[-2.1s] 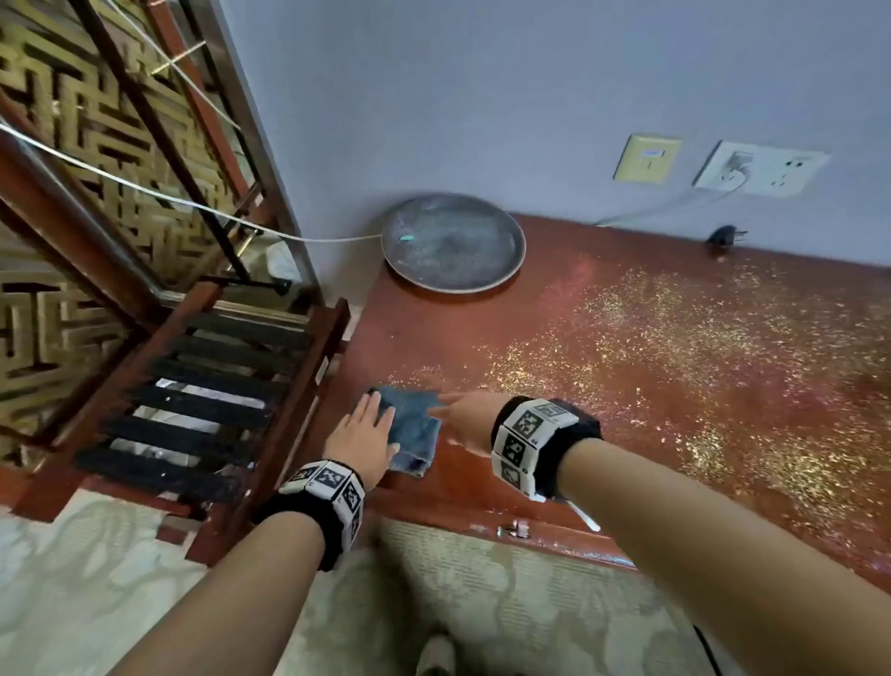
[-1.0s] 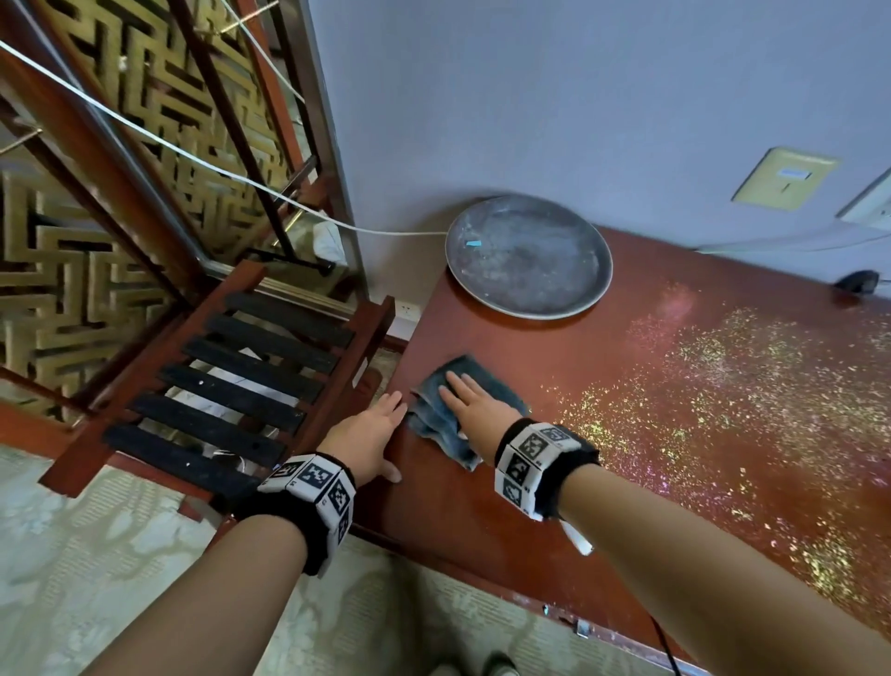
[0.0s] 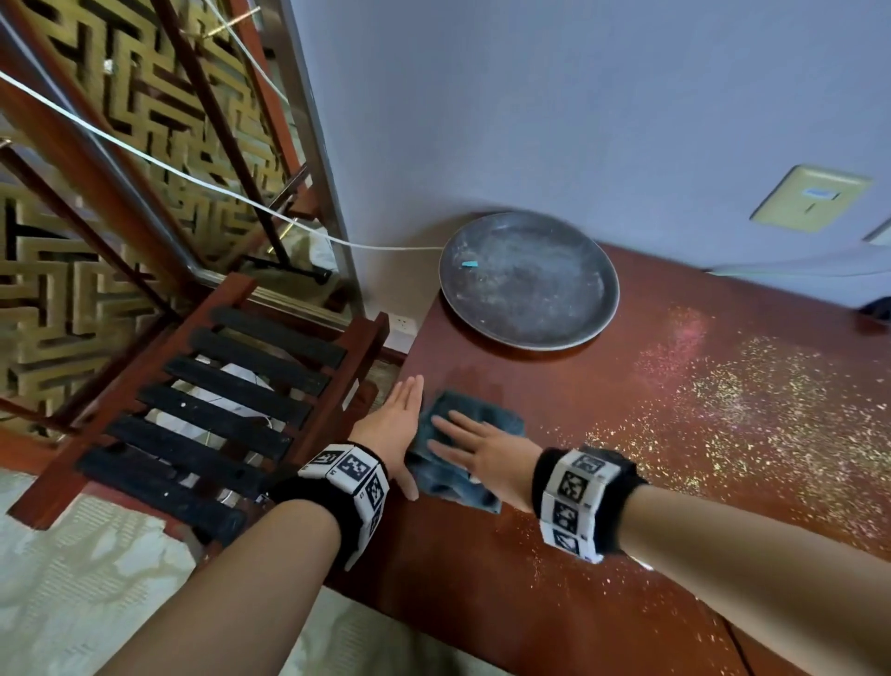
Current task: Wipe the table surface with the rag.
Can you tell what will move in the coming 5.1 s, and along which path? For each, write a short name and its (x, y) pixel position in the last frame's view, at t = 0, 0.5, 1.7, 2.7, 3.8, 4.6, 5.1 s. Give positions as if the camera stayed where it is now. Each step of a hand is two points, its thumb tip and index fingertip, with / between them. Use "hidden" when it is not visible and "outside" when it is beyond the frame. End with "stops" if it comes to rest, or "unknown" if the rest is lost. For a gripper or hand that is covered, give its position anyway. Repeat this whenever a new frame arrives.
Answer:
blue-grey folded rag: (466, 449) (454, 398) (447, 394) (444, 367) (446, 414) (401, 473) (395, 490)
left hand: (415, 491)/(415, 372) (415, 489)/(409, 373) (397, 404)/(417, 365) (400, 385)/(412, 347) (465, 450)/(481, 406) (435, 513)/(435, 459) (411, 516)/(419, 468)
right hand: (463, 474)/(426, 431) (458, 419)/(419, 384) (455, 419)/(418, 378) (449, 389)/(412, 348) (539, 454)/(509, 381) stops

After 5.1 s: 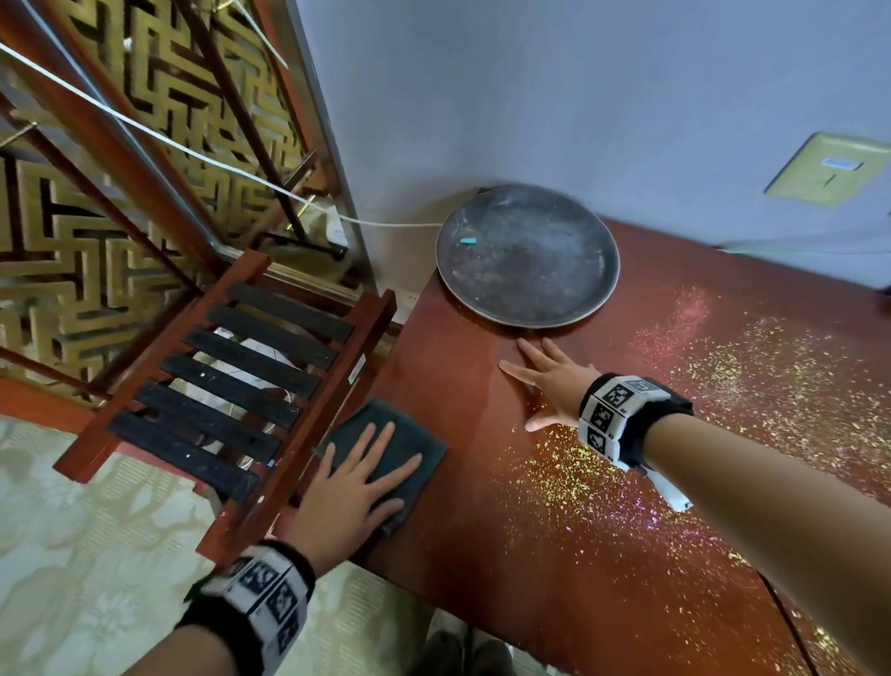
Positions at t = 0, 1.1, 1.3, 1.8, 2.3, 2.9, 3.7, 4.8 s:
blue-grey folded rag: (381, 459) (516, 487) (502, 485) (502, 402) (514, 384) (513, 380) (493, 366) (525, 372)
left hand: (395, 483)/(407, 439) (469, 498)/(495, 482) (428, 466)/(427, 387) (456, 426)/(457, 335) (456, 424)/(457, 329) (457, 423)/(458, 328) (440, 411)/(419, 318) (481, 310)/(459, 266)
right hand: (526, 433)/(500, 361) (541, 474)/(504, 429) (525, 597)/(502, 510) (495, 444)/(476, 384) (499, 423)/(502, 354) (493, 409)/(490, 355) (465, 384)/(479, 331) (512, 403)/(508, 343)

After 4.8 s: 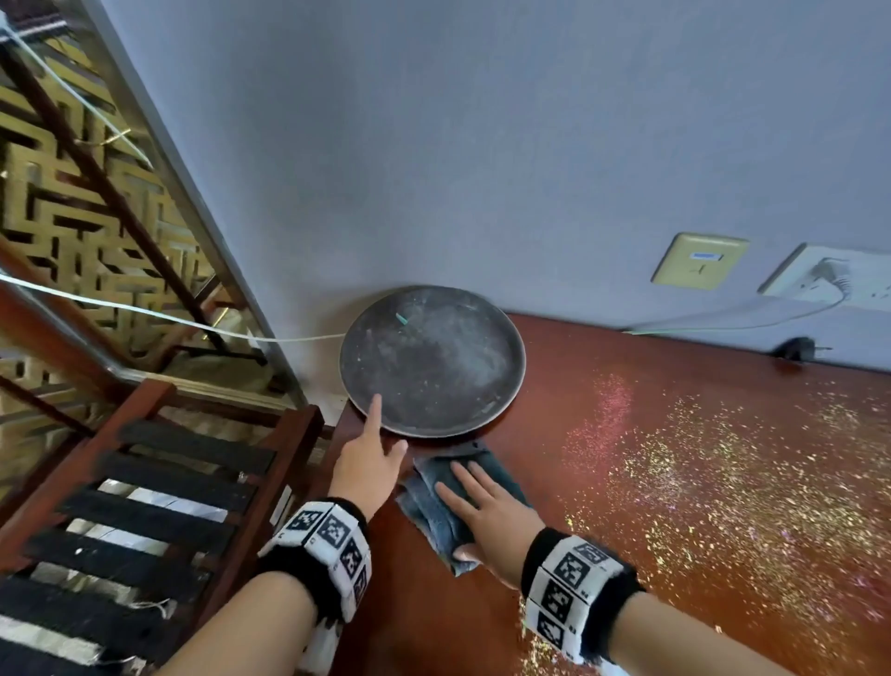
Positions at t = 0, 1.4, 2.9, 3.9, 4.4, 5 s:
blue-grey folded rag: (459, 503) (466, 437) (428, 327) (492, 361) (519, 399) (559, 419)
round dark metal tray: (433, 361) (392, 318) (282, 319) (368, 337) (390, 352) (421, 366)
left hand: (401, 440)/(372, 392) (326, 382)/(312, 366) (197, 390)/(196, 360) (300, 387)/(294, 363) (329, 396)/(316, 374) (363, 408)/(346, 386)
right hand: (450, 546)/(437, 471) (473, 468)/(439, 424) (430, 353)/(406, 320) (493, 392)/(461, 355) (527, 433)/(483, 396) (567, 458)/(522, 413)

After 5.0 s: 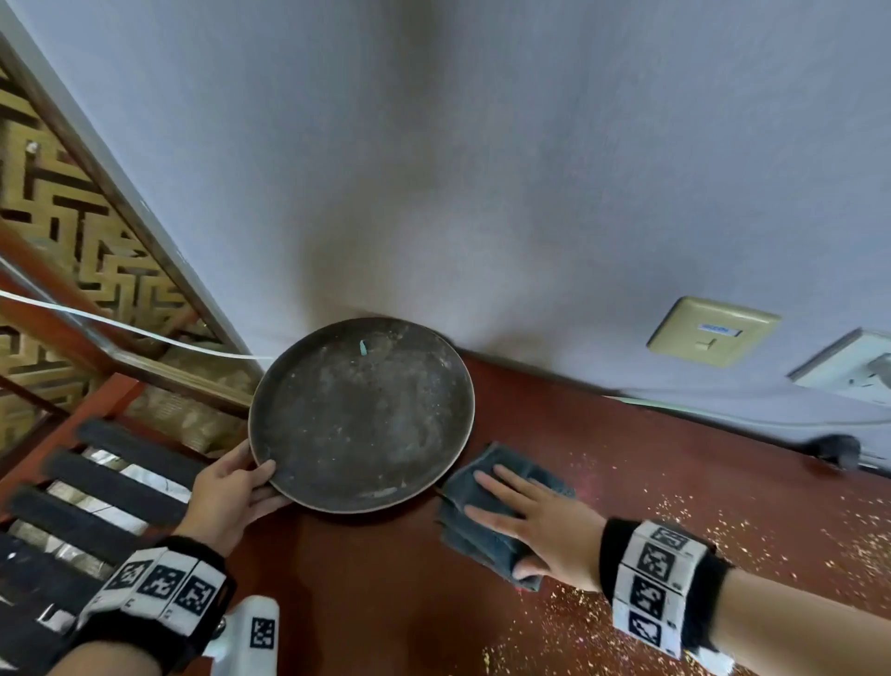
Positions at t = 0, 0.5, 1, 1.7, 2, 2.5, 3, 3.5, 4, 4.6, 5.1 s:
blue-grey folded rag: (501, 512) (514, 558) (547, 520) (544, 482) (597, 434) (659, 451) (668, 457) (653, 484) (547, 562) (484, 592) (412, 583)
left hand: (273, 468)/(266, 433) (282, 498)/(272, 488) (434, 606)/(457, 523) (443, 609)/(461, 495) (442, 605)/(462, 491) (440, 604)/(461, 490) (441, 606)/(463, 493) (484, 589)/(509, 496) (388, 629)/(420, 545) (413, 580)/(453, 533) (426, 591)/(451, 537)
right hand: (502, 565)/(457, 498) (509, 625)/(479, 528) (540, 555)/(521, 484) (533, 515)/(513, 458) (564, 458)/(566, 407) (626, 470)/(630, 418) (663, 501)/(635, 451) (657, 513)/(615, 461) (571, 583)/(507, 559) (509, 590)/(461, 540) outside

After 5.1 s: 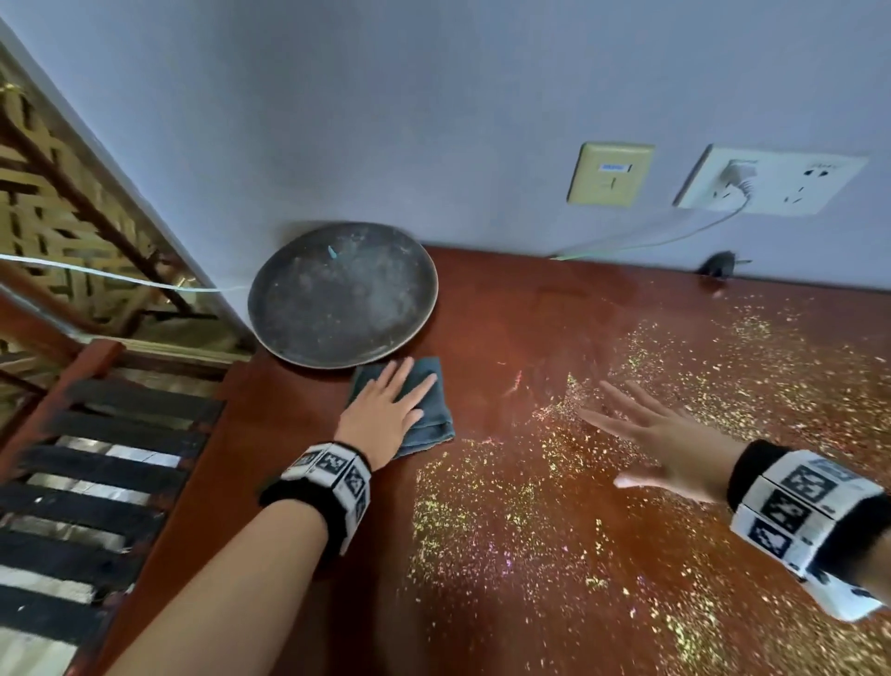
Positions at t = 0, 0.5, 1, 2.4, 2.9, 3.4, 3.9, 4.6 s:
blue-grey folded rag: (406, 406) (399, 463) (454, 516) (421, 649) (462, 675) outside (572, 670) (507, 591)
left hand: (418, 407)/(432, 369) (413, 465)/(428, 416) (477, 536)/(499, 481) outside/(472, 615) outside/(513, 630) outside outside (405, 555)/(422, 451)
right hand: (611, 489)/(579, 407) (593, 530)/(560, 450) (592, 576)/(558, 479) (591, 604)/(546, 491) (590, 605)/(545, 493) (591, 600)/(545, 491) (598, 577)/(555, 486) outside/(484, 584)

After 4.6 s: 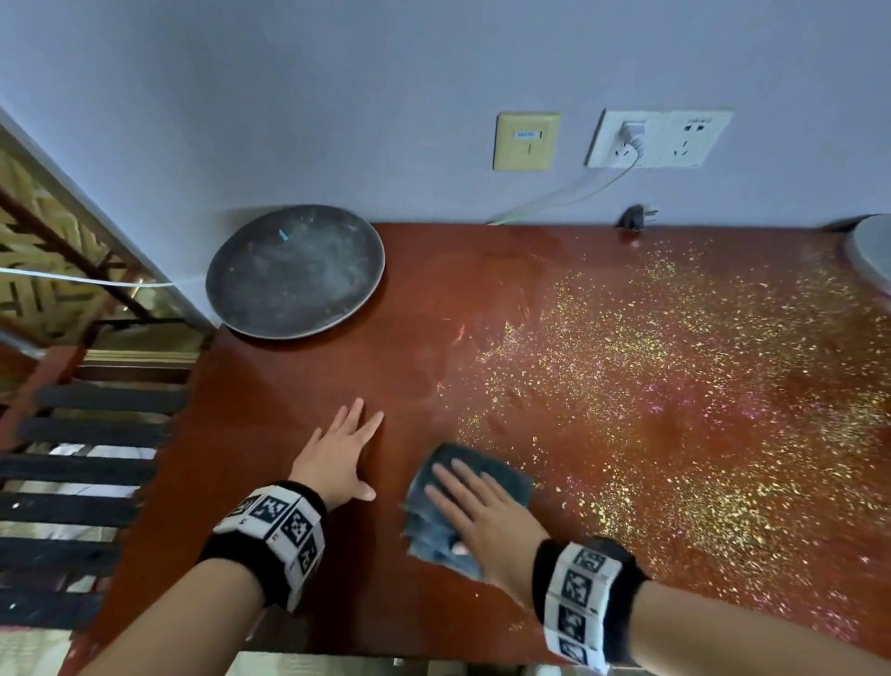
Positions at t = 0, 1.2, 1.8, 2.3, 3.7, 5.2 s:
blue-grey folded rag: (462, 507) (505, 351) (481, 348) (490, 332) (599, 253) (667, 284)
left hand: (372, 489)/(379, 401) (402, 437)/(386, 349) (409, 433)/(396, 347) (451, 383)/(430, 309) (498, 332)/(471, 267) (488, 367)/(468, 311)
right hand: (458, 591)/(442, 504) (488, 367)/(478, 328) (460, 369)/(451, 329) (473, 355)/(458, 319) (575, 262)/(583, 232) (649, 295)/(639, 261)

